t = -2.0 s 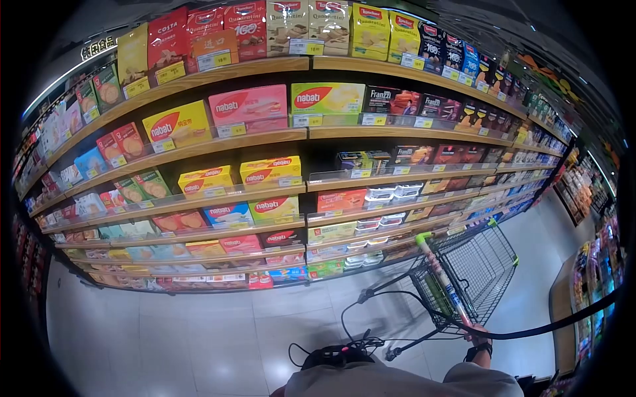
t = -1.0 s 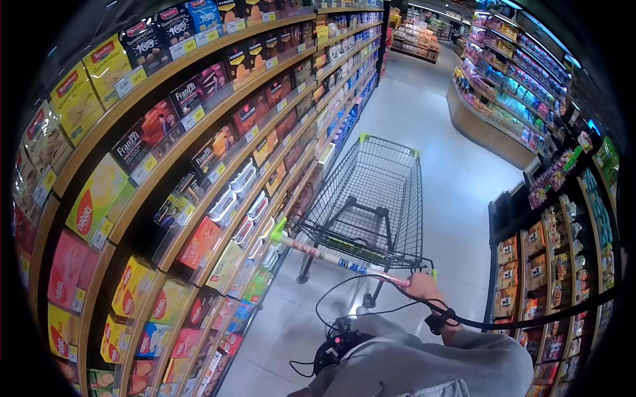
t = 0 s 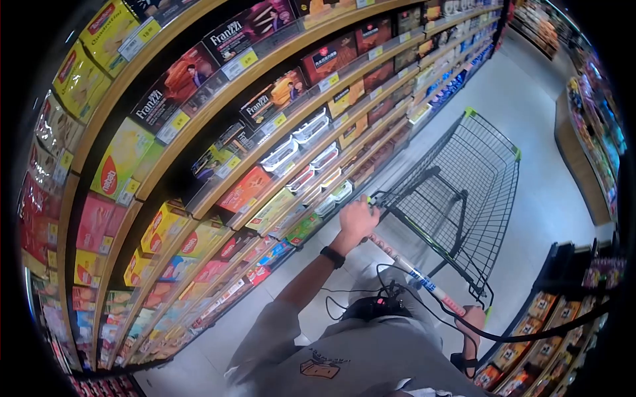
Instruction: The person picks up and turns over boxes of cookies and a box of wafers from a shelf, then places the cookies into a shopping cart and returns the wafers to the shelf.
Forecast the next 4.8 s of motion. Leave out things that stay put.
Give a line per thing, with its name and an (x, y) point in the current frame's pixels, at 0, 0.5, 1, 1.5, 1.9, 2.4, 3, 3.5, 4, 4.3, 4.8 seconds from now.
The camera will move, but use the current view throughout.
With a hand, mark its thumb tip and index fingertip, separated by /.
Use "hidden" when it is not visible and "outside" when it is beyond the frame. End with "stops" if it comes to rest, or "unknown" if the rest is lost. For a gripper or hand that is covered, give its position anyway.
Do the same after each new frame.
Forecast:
wire shopping cart with green corners: (452, 203) (480, 166) (486, 156) (488, 149) (489, 148) (491, 153) (503, 155) stops
black and orange Franzzi twin pack: (273, 97) (273, 97) (273, 97) (283, 88) (287, 89) (431, 151) (486, 177) (464, 187) (475, 205) (476, 200) (514, 187)
left hand: (374, 206)/(363, 200) (422, 153)/(408, 144) (316, 81)/(303, 64) (294, 92)/(278, 100) (292, 99)/(278, 74) (419, 175)/(403, 121) (494, 179)/(480, 150) (437, 166)/(459, 166) (441, 191)/(465, 185) (457, 211)/(463, 188) (511, 211)/(509, 156)
right hand: (459, 311)/(462, 311) (505, 243)/(507, 243) (519, 220)/(520, 219) (520, 216)/(521, 216) (521, 217)/(522, 217) (526, 203)/(528, 196) (485, 229)/(502, 179) (477, 240)/(491, 192) (506, 232)/(497, 200) (513, 257)/(511, 203) (508, 230)/(556, 191)

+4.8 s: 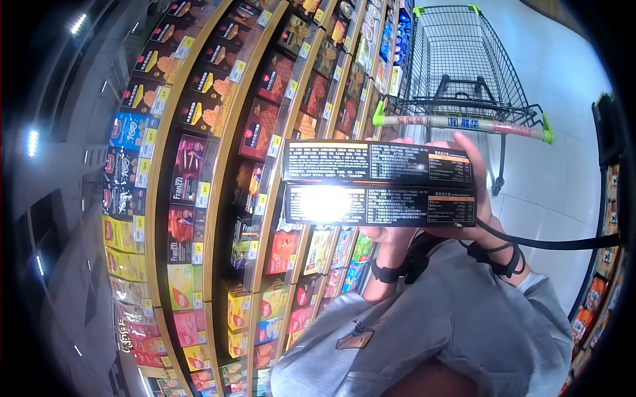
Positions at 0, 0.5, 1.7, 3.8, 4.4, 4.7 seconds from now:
black and orange Franzzi twin pack: (380, 185) (395, 202) (388, 192) (380, 162) (338, 182) (289, 190)
left hand: (359, 231)/(377, 140) (362, 248)/(388, 141) (377, 189)/(391, 168) (379, 160)/(393, 136) (324, 201)/(345, 174) unknown
right hand: (416, 224)/(458, 132) (422, 231)/(476, 150) (410, 215)/(412, 161) (442, 213)/(440, 153) (405, 230)/(385, 148) (327, 215)/(312, 151)

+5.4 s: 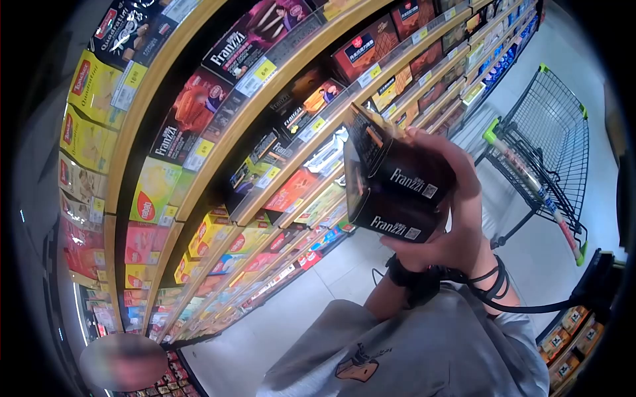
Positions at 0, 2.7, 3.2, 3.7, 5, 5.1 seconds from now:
wire shopping cart with green corners: (545, 154) hidden hidden (554, 158) (538, 141) (539, 140)
black and orange Franzzi twin pack: (397, 179) hidden hidden (311, 97) stops

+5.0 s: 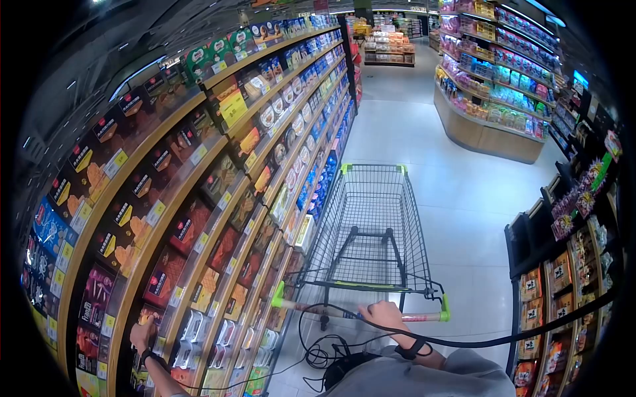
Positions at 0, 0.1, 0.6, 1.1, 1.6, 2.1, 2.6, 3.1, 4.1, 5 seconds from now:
wire shopping cart with green corners: (368, 238) (367, 237) (374, 231) (367, 226) (361, 221) (340, 228) (343, 224) (343, 223) (337, 222) (331, 229)
black and orange Franzzi twin pack: (148, 326) (147, 324) (146, 321) (146, 323) (147, 325) (147, 326) (146, 329) (146, 329) (146, 328) (146, 339)
right hand: (360, 306)/(374, 313) (359, 305)/(373, 312) (357, 289)/(371, 297) unknown

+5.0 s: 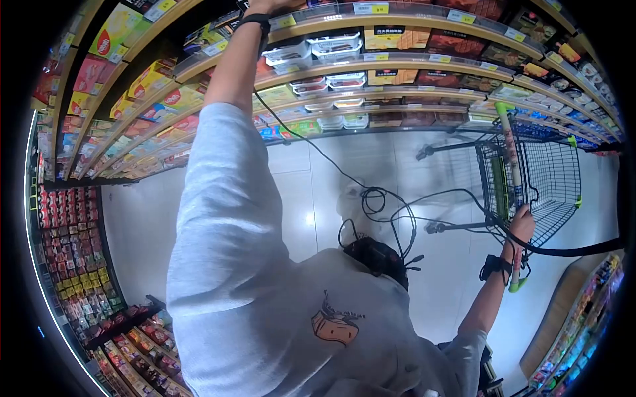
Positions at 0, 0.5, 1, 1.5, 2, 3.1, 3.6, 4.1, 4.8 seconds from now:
wire shopping cart with green corners: (535, 189) (535, 188) (534, 184) (541, 182) (550, 183) (539, 174) stops
black and orange Franzzi twin pack: (273, 5) (277, 6) (275, 6) outside (294, 5) (292, 7) (292, 1) stops
right hand: (527, 201)/(522, 215) (529, 199)/(524, 211) (528, 199)/(524, 210) (528, 201)/(524, 213) (529, 204)/(521, 216) (505, 212)/(498, 225) (505, 201)/(498, 213) (510, 206)/(503, 217) (513, 217)/(507, 227)

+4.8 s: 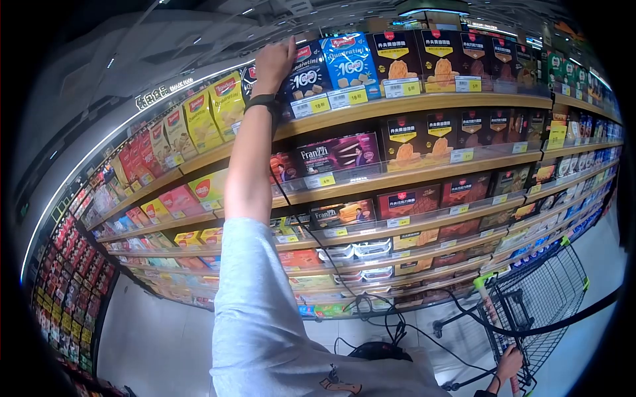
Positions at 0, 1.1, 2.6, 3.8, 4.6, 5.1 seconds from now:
wire shopping cart with green corners: (532, 303) (530, 306) (538, 299) (538, 294) (539, 291) hidden
black and yellow butter cookie twin pack: (417, 58) (417, 58) (425, 60) (422, 64) (421, 21) hidden
left hand: (296, 36)/(286, 53) (293, 39)/(287, 52) (452, 42)/(422, 37) (453, 39)/(414, 36) outside unknown
right hand: (515, 342)/(513, 352) (510, 340)/(509, 348) (512, 338)/(508, 348) (518, 325)/(514, 336) (525, 314)/(522, 325) unknown

